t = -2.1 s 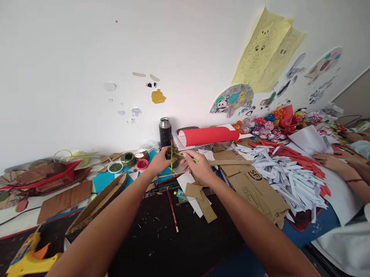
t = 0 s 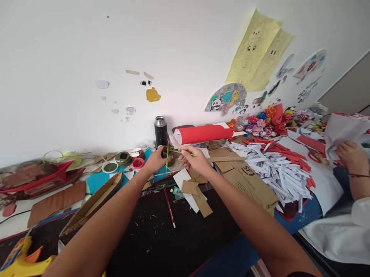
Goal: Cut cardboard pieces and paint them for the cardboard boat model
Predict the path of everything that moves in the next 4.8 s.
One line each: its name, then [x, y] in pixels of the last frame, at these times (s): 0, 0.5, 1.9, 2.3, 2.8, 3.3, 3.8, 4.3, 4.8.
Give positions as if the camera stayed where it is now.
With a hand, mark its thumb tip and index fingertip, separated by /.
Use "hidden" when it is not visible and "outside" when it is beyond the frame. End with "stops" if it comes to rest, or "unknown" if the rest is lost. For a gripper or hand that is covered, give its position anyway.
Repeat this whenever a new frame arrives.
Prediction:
right hand: [180, 151]/[178, 152] [179, 153]/[176, 155] [177, 153]/[173, 155] [179, 151]/[175, 157] [174, 155]/[173, 161] [178, 156]/[172, 156] [178, 156]/[171, 157] [177, 154]/[171, 156] [178, 147]/[176, 151]

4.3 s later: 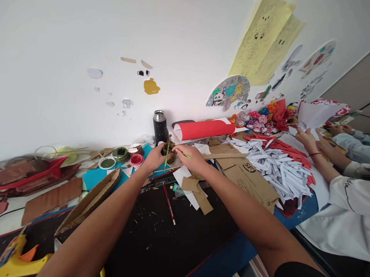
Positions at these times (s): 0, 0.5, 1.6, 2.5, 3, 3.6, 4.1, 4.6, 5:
green-handled paintbrush: [180, 152] [183, 148] [180, 153] [182, 154] [185, 153] [194, 151] [197, 154] [198, 163] [181, 177]
left hand: [173, 154]/[171, 147] [172, 154]/[172, 147] [174, 153]/[171, 148] [173, 154]/[171, 148] [173, 154]/[171, 147] [165, 153]/[162, 138] [127, 160]/[122, 147] [143, 167]/[134, 159] [144, 162]/[136, 158]
right hand: [177, 151]/[171, 153] [178, 143]/[176, 148] [177, 151]/[172, 152] [179, 154]/[173, 154] [182, 152]/[176, 152] [187, 146]/[184, 150] [191, 145]/[188, 149] [202, 152]/[188, 160] [187, 164]/[174, 175]

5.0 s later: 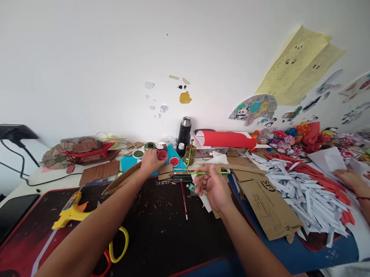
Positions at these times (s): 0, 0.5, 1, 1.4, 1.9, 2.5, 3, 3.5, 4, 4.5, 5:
green-handled paintbrush: [202, 173] [194, 180] [185, 185] [173, 196] [170, 195] [170, 200] [170, 200] [172, 198] [169, 200] [169, 203] [174, 194]
small jar of red paint: [162, 155] [148, 178] [151, 192] [151, 194] [154, 194] stops
left hand: [166, 159]/[160, 154] [155, 182]/[149, 172] [154, 196]/[150, 184] [155, 197]/[152, 186] [157, 199]/[153, 187] stops
right hand: [210, 162]/[195, 171] [207, 166]/[192, 179] [187, 176]/[179, 186] [172, 190]/[165, 200] [165, 191]/[159, 202] [165, 195]/[161, 208] [165, 194]/[160, 207] [167, 194]/[163, 207] [167, 194]/[163, 207] [165, 197]/[161, 210] [170, 190]/[166, 202]

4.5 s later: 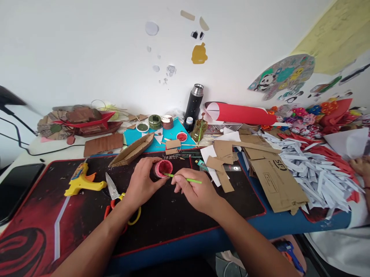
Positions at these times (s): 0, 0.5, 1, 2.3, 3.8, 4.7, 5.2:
green-handled paintbrush: [182, 178] [187, 170] [185, 171] [188, 168] [193, 170] [188, 173] [187, 170]
right hand: [178, 173]/[174, 185] [182, 166]/[177, 177] [180, 168]/[175, 179] [185, 161]/[181, 176] [200, 165]/[192, 172] [186, 171]/[178, 178] [186, 167]/[178, 174]

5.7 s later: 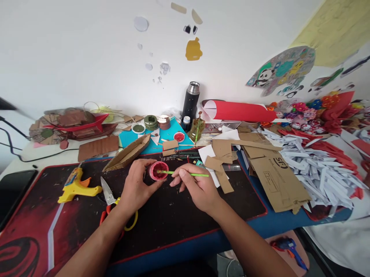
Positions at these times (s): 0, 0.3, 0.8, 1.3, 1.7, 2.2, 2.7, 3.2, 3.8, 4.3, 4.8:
green-handled paintbrush: [183, 173] [182, 174] [180, 176] [182, 178] [182, 178] [181, 179] [179, 178] [179, 182] [181, 174] [183, 172] [182, 176]
right hand: [179, 170]/[170, 178] [181, 169]/[173, 177] [177, 171]/[169, 180] [177, 171]/[172, 185] [178, 172]/[174, 185] [176, 172]/[172, 185] [174, 172]/[170, 185] [172, 179]/[168, 190] [177, 166]/[171, 177] [181, 163]/[175, 174] [176, 173]/[169, 180]

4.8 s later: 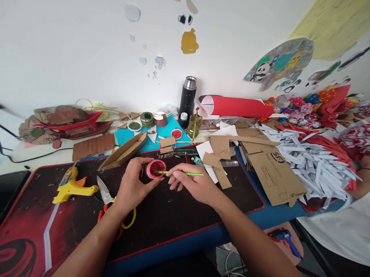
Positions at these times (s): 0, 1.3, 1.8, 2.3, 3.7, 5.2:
right hand: [173, 170]/[166, 177] [180, 163]/[174, 174] [174, 177]/[169, 186] [177, 170]/[172, 183] [176, 178]/[171, 181] [176, 173]/[170, 187]

